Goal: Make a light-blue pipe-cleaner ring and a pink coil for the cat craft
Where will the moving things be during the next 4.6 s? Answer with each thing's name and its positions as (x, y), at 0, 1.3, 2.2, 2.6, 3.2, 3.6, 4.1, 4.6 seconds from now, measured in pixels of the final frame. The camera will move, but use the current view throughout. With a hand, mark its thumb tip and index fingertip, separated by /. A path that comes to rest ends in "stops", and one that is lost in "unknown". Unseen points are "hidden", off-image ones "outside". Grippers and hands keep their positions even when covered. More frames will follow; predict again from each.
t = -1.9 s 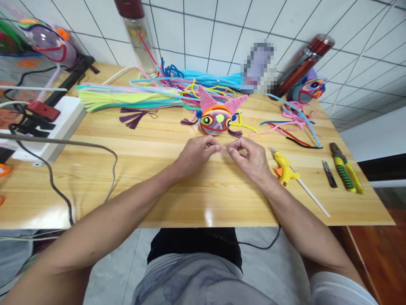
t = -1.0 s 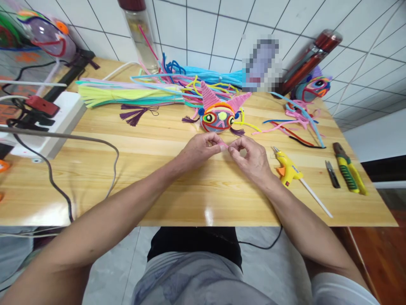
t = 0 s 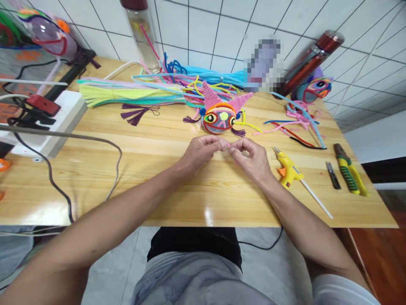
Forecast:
left hand: (227, 143)/(225, 149) (230, 146)/(222, 149) (231, 147)/(228, 150) (230, 145)/(228, 149) (231, 151)/(224, 154) (231, 144)/(226, 148) stops

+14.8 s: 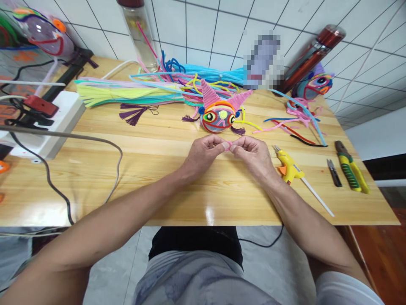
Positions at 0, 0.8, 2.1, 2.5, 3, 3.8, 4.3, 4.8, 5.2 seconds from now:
pink pipe-cleaner coil: (229, 146) (231, 148) (221, 149) (219, 151) (219, 152) (224, 146) stops
left hand: (231, 144)/(227, 149) (230, 147)/(226, 151) (215, 147)/(217, 141) (217, 152)/(218, 150) (217, 152)/(216, 147) (228, 146)/(221, 149) (225, 142)/(224, 145) (227, 147)/(230, 139) (225, 145)/(225, 139)
right hand: (229, 147)/(232, 150) (232, 150)/(235, 153) (232, 150)/(227, 146) (226, 153)/(223, 145) (225, 154)/(223, 153) (227, 148)/(228, 151) stops

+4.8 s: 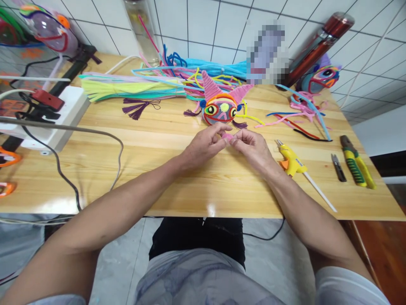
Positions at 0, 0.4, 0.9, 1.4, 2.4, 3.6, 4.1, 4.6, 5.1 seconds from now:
pink pipe-cleaner coil: (228, 137) (228, 140) (227, 138) (226, 138) (226, 141) (220, 140) (221, 142) hidden hidden
left hand: (228, 140)/(231, 133) (226, 138)/(227, 132) (227, 137)/(226, 134) (226, 137)/(226, 135) (228, 148)/(229, 140) (212, 136)/(217, 136) (215, 140)/(221, 140) (218, 143)/(224, 142) (219, 142)/(226, 141)
right hand: (231, 141)/(234, 145) (229, 141)/(232, 145) (228, 142)/(231, 146) (229, 140)/(228, 139) (229, 140)/(229, 145) (239, 137)/(229, 135) (236, 136)/(226, 135) (233, 138)/(229, 136) (234, 138)/(230, 137)

